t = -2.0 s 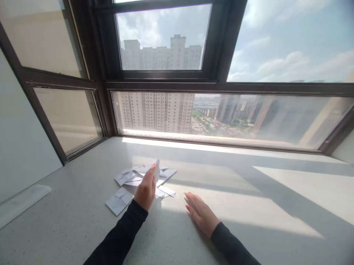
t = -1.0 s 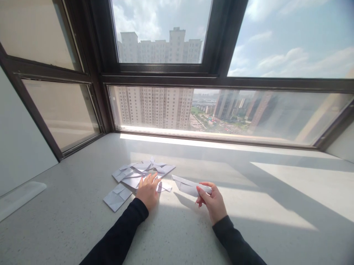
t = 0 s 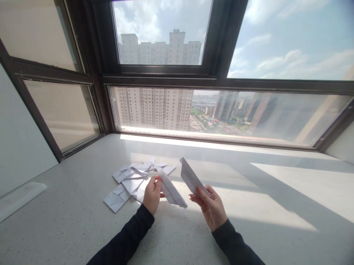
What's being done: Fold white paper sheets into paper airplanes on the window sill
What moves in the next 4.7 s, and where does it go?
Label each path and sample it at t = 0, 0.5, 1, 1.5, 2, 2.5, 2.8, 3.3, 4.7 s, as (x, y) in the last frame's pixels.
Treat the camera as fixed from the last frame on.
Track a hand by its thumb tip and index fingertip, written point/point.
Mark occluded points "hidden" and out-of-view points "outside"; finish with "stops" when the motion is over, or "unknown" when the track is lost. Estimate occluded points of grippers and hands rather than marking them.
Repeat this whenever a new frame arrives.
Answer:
white folded paper boat: (192, 178) (180, 188) (178, 192) (181, 203) (174, 198) (175, 198) (179, 201) (181, 196) (181, 197)
white folded paper boat: (171, 190) (175, 195) (175, 195) (172, 189) (182, 196) (183, 193) (170, 187) (177, 199) (181, 194)
left hand: (163, 179)/(164, 180) (174, 192)/(170, 180) (176, 193)/(174, 183) (171, 188)/(174, 183) (175, 189)/(171, 182) (174, 189)/(172, 184) (177, 191)/(176, 184) (186, 205)/(187, 192) (178, 193)/(179, 187)
right hand: (198, 190)/(201, 194) (188, 195)/(190, 200) (185, 199)/(186, 202) (196, 195)/(192, 196) (198, 190)/(197, 183) (182, 203)/(184, 206) (179, 206)/(180, 197) (194, 199)/(182, 189) (188, 196)/(190, 186)

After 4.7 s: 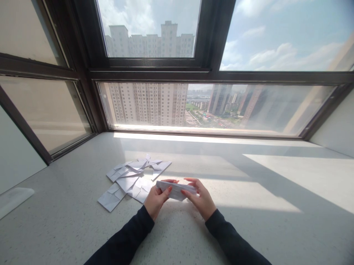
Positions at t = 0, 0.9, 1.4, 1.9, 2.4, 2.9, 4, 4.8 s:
white folded paper boat: (176, 191) (177, 187) (182, 180) (186, 173) (177, 189) (179, 192) (180, 191) hidden
white folded paper boat: (176, 188) (177, 187) (181, 180) (186, 173) (177, 189) (179, 192) (180, 191) hidden
white folded paper boat: (161, 168) (161, 168) (163, 168) (171, 176) (178, 193) (180, 194) (180, 192) hidden
left hand: (173, 188)/(174, 182) (166, 188)/(169, 184) (157, 184)/(159, 180) (161, 180)/(162, 177) (162, 193)/(167, 183) (173, 196)/(174, 193) (168, 192)/(169, 196) (165, 189)/(170, 185)
right hand: (183, 190)/(186, 180) (189, 189)/(186, 191) (191, 185)/(189, 188) (194, 181)/(192, 183) (190, 191)/(184, 184) (187, 191)/(185, 191) (187, 190)/(187, 193) unknown

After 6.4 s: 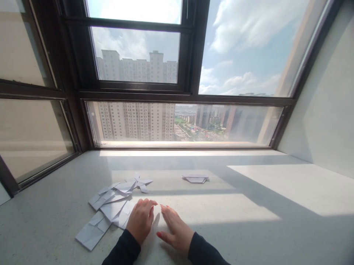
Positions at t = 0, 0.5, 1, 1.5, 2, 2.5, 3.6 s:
white paper airplane: (124, 187) (124, 187) (123, 185) (164, 198) (167, 201) (163, 205) (163, 215)
left hand: (150, 209)/(156, 207) (135, 199)/(134, 195) (135, 201)/(133, 193) (156, 215)/(166, 206) (152, 208)/(158, 200) (156, 207)/(159, 200) (156, 209)/(144, 221)
right hand: (158, 238)/(158, 208) (160, 240)/(156, 216) (162, 237)/(156, 221) (168, 204)/(158, 215) (171, 201)/(170, 210) (166, 206)/(165, 215) (167, 219)/(162, 223)

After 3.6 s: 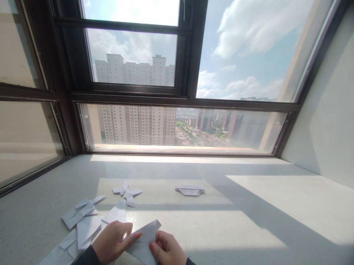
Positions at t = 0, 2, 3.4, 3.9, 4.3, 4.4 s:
white paper airplane: (145, 241) (141, 246) (154, 231) (158, 231) (153, 238) (155, 236)
left hand: (140, 231)/(125, 245) (141, 240)/outside (146, 229)/(143, 245) (120, 211)/(124, 204) (113, 213)/(119, 199) (112, 212)/(118, 199)
right hand: (150, 245)/(146, 248) (140, 261)/(134, 250) (159, 226)/(160, 215) (160, 223)/(162, 227) (161, 227)/(157, 225) (162, 226)/(158, 224)

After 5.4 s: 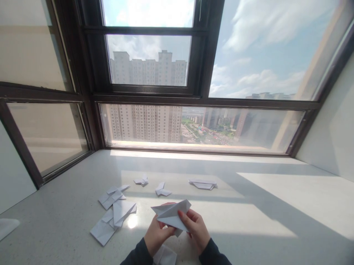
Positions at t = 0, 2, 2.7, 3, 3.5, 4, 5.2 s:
white paper airplane: (174, 212) (179, 210) (180, 209) (180, 210) (175, 214) (177, 214) (207, 197)
white paper airplane: (171, 221) (179, 212) (180, 210) (180, 211) (175, 213) (177, 214) (207, 197)
white paper airplane: (122, 211) (122, 206) (161, 218) (162, 221) (169, 205) (175, 216) (207, 199)
left hand: (177, 228)/(173, 203) (142, 205)/(143, 197) (153, 207)/(157, 195) (154, 213)/(158, 202) (162, 202)/(168, 209) (172, 224)/(175, 214) (164, 209)/(165, 203)
right hand: (181, 213)/(175, 211) (182, 212)/(179, 210) (183, 210)/(180, 207) (182, 210)/(179, 207) (181, 214)/(179, 216) (183, 215)/(182, 221) (211, 194)/(212, 198)

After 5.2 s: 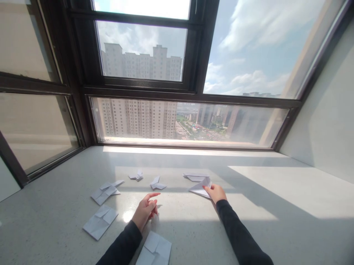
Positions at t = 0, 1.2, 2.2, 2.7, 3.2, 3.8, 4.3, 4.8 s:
white folded paper square: (155, 251) (155, 251) (167, 204) (169, 205) (166, 211) (165, 212) (166, 207) (166, 208)
white folded paper square: (100, 222) (100, 222) (115, 219) (158, 213) (163, 218) (165, 215) (166, 208) (166, 210)
left hand: (159, 201)/(160, 195) (159, 201)/(161, 200) (118, 213)/(116, 201) (158, 198)/(162, 202) (163, 203)/(168, 203) (166, 210)/(168, 205) (155, 201)/(159, 191) (100, 192)/(103, 183)
right hand: (204, 186)/(205, 190) (195, 186)/(196, 186) (166, 212)/(170, 200) (173, 205)/(175, 191) (170, 211)/(171, 194) (168, 213)/(171, 195) (172, 206)/(174, 212) (171, 205)/(175, 213)

